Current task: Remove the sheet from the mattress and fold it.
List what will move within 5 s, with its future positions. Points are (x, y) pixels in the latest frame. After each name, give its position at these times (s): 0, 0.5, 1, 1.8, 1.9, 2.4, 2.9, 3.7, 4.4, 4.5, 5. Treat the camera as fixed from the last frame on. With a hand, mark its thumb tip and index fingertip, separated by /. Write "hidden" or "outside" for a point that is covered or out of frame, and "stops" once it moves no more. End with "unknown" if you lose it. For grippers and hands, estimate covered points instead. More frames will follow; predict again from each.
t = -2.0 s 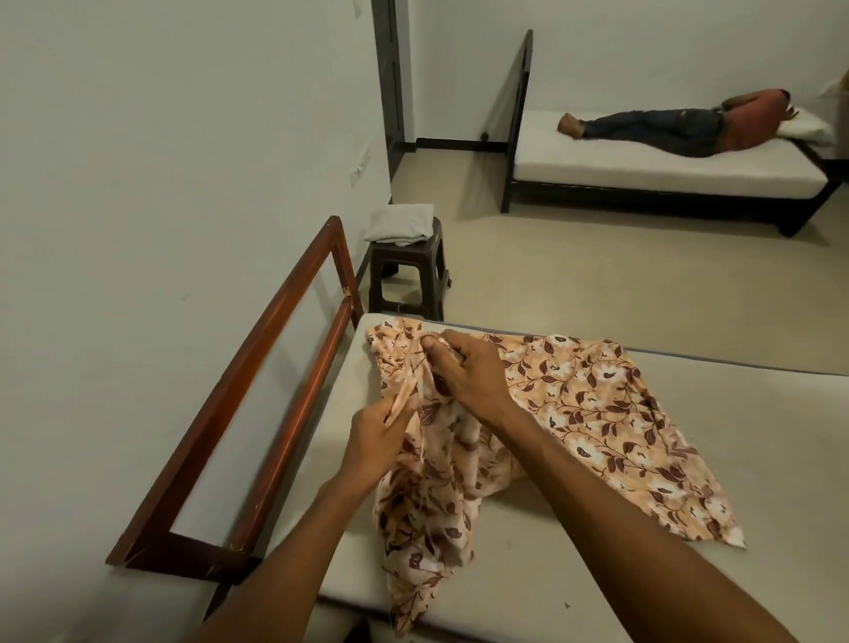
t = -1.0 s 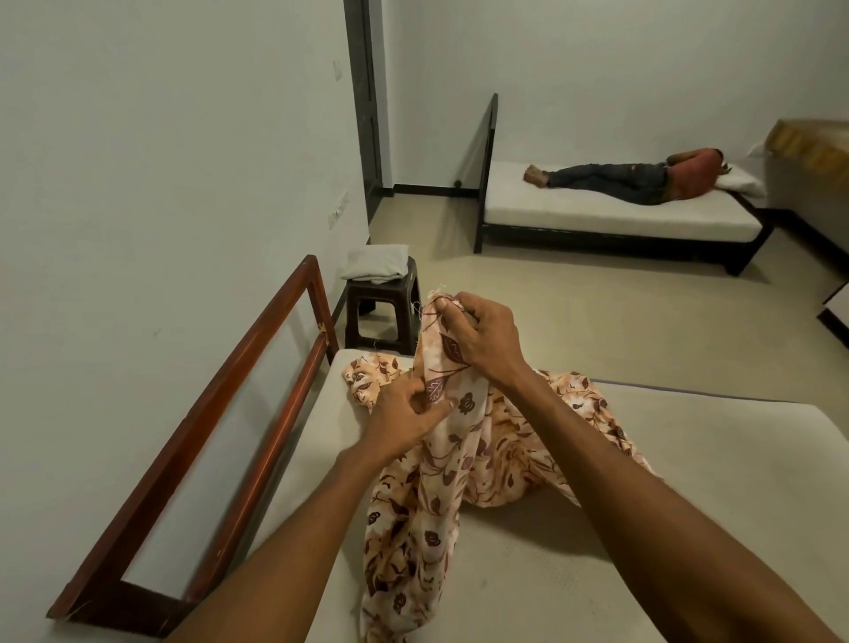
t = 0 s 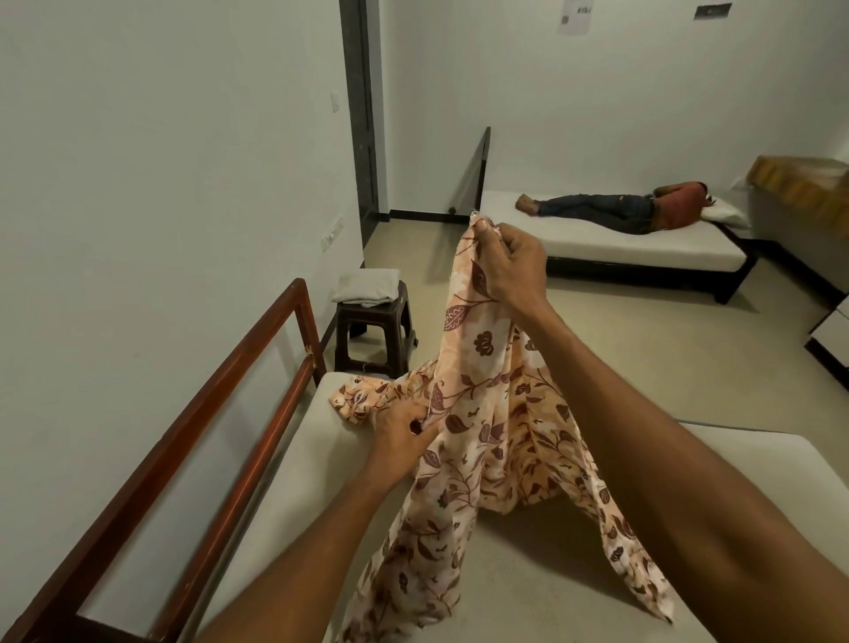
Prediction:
peach floral bedsheet: (488, 431) (498, 415) (510, 394) (526, 378) (528, 378) (509, 411) (476, 457) (474, 451) (485, 415) stops
left hand: (442, 425)/(431, 436) (431, 433)/(415, 445) (435, 435)/(425, 440) (406, 421)/(399, 405) (408, 417)/(404, 400) (421, 438)/(426, 440) (431, 414)/(419, 448) (426, 424)/(424, 411) (377, 494)/(373, 498) (371, 498)/(373, 498) (344, 478)/(359, 481)
right hand: (482, 218)/(481, 254) (515, 192)/(511, 231) (547, 150)/(538, 193) (608, 144)/(595, 182) (611, 149)/(601, 184) (532, 228)/(527, 265) (436, 402)/(430, 417) (431, 368)/(439, 385) (489, 266)/(484, 286) (489, 266)/(482, 285) (509, 252)/(501, 267)

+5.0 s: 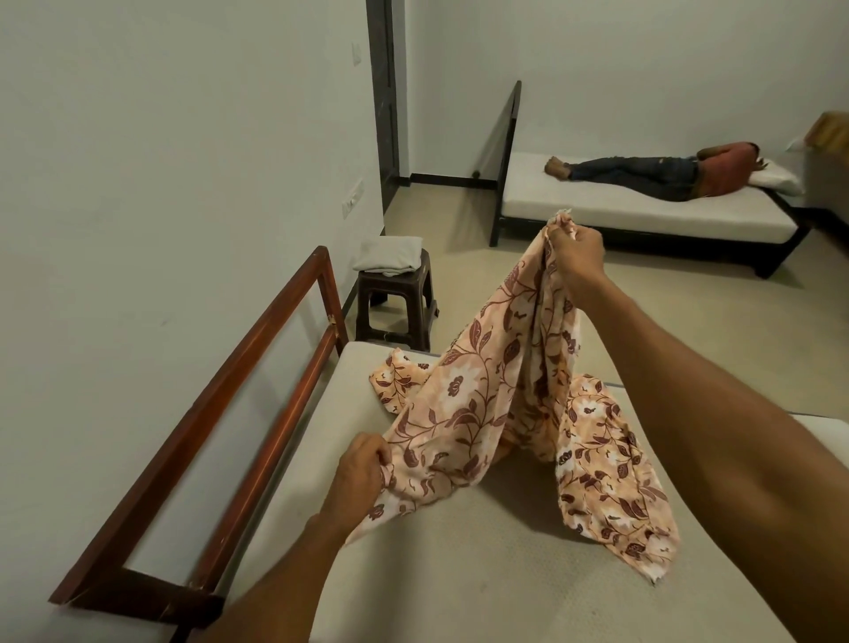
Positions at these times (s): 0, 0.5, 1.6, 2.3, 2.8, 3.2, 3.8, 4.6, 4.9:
peach floral bedsheet: (517, 391) (510, 389) (518, 393) (447, 423) (456, 444) (499, 425) (502, 443) (495, 457) (484, 452)
left hand: (371, 453)/(387, 457) (379, 496)/(390, 494) (383, 570)/(364, 561) (487, 578)/(453, 587) (455, 551)/(439, 579) (443, 544)/(440, 553) (446, 550)/(447, 553) (418, 532)/(420, 541) (380, 626)/(389, 633)
right hand: (553, 222)/(544, 237) (534, 214)/(529, 233) (541, 218)/(534, 233) (385, 290)/(390, 299) (421, 348)/(419, 364) (430, 459)/(437, 471) (448, 536)/(433, 544) (460, 587)/(442, 587) (472, 620)/(460, 621)

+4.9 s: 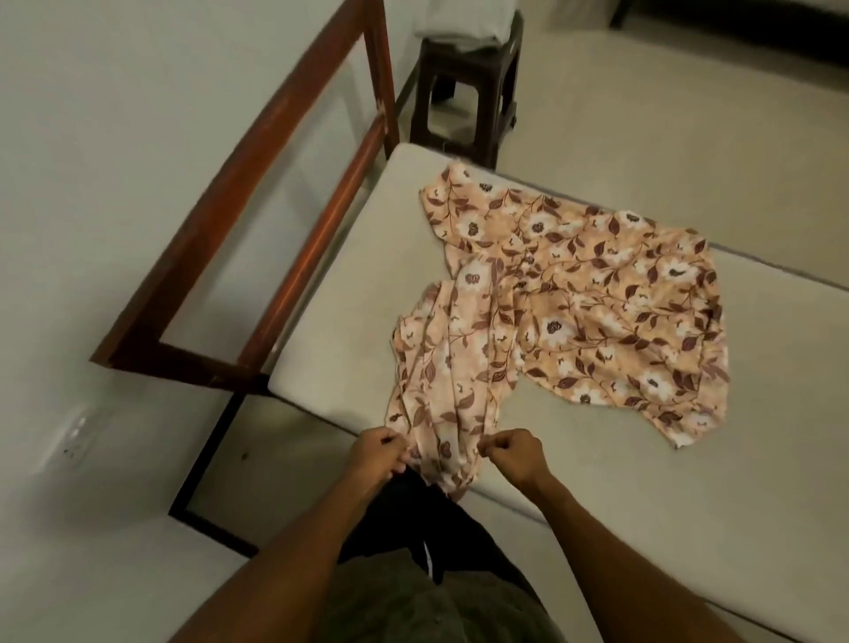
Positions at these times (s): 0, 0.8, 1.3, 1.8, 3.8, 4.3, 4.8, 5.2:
peach floral bedsheet: (544, 305) (499, 331) (497, 342) (509, 332) hidden hidden (552, 286) (581, 302)
left hand: (401, 441)/(408, 449) (436, 476)/(416, 461) (429, 496)/(425, 499) (441, 488)/(436, 486) unknown
right hand: (490, 455)/(478, 453) (462, 494)/(443, 474) (444, 481)/(442, 477) (448, 464)/(442, 466) unknown

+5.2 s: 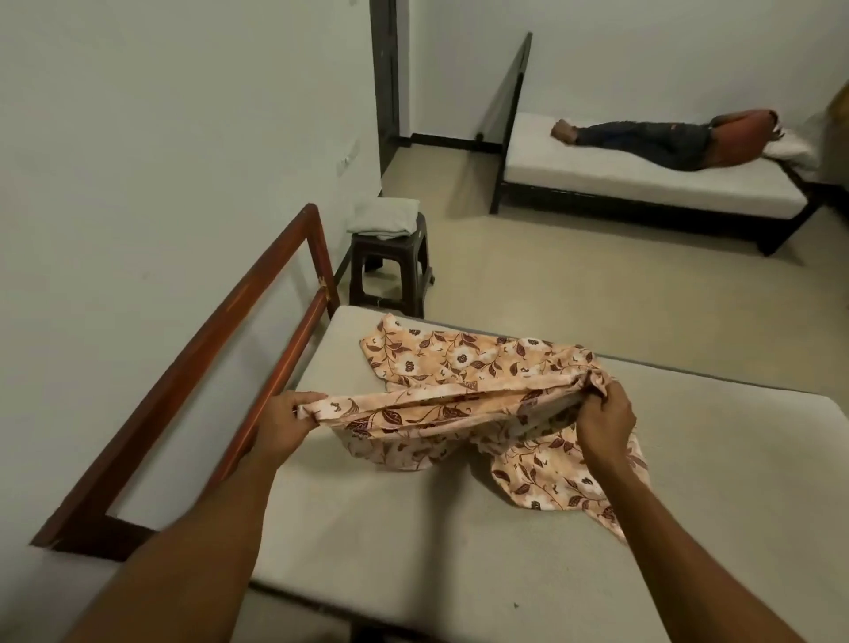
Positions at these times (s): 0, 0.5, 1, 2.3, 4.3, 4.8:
peach floral bedsheet: (484, 404) (510, 352) (538, 190) outside outside hidden
left hand: (321, 425)/(325, 404) (344, 246)/(350, 252) outside unknown
right hand: (598, 395)/(585, 385) (696, 281)/(694, 273) outside unknown

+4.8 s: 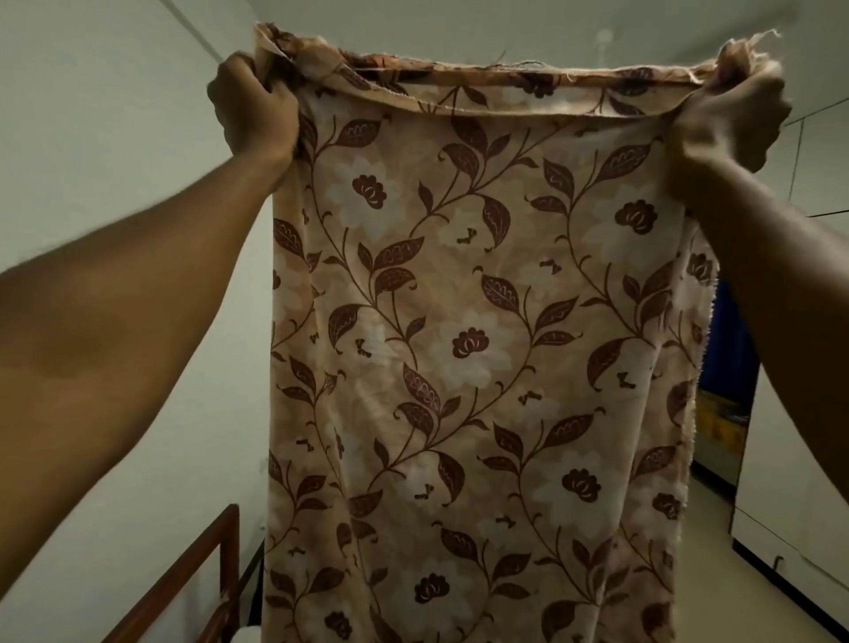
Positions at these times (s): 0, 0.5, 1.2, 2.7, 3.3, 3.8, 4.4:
peach floral bedsheet: hidden hidden (423, 571) outside outside stops

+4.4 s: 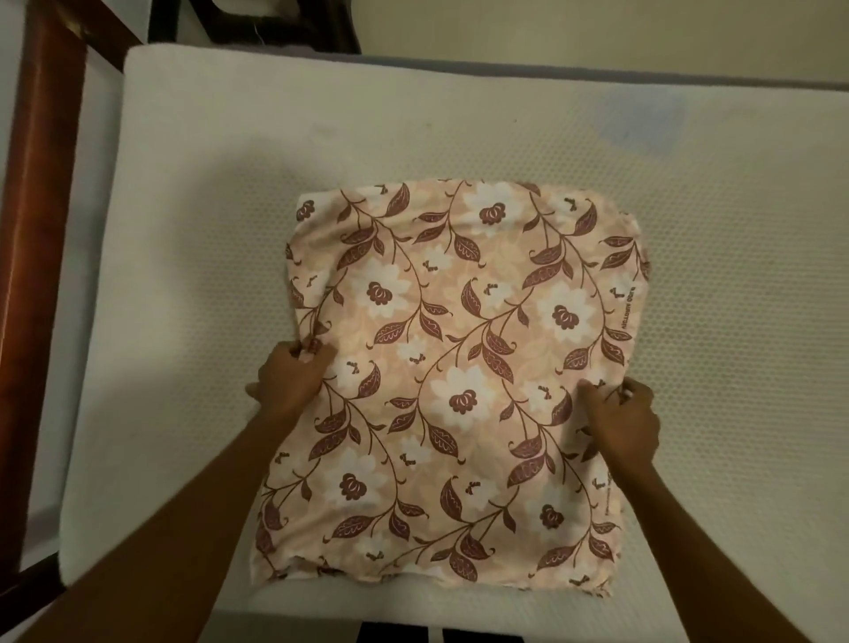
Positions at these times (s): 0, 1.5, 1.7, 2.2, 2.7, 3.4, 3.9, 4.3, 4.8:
peach floral bedsheet: (451, 384) (458, 328) (470, 260) (455, 347) (448, 368) (442, 365) (442, 365) (442, 365) (434, 373)
left hand: (335, 343)/(308, 352) (302, 255)/(317, 251) (255, 154)/(276, 167) (293, 405)/(299, 384) (280, 395)/(285, 411) (389, 332)/(377, 290) (307, 318)/(272, 292) (442, 446)/(443, 461) (441, 441)/(437, 435)
right hand: (581, 381)/(615, 387) (618, 301)/(598, 286) (676, 217)/(648, 209) (594, 459)/(582, 416) (594, 439)/(590, 432) (443, 351)/(458, 302) (565, 313)/(591, 286) (430, 290)/(449, 250) (438, 314)/(444, 298)

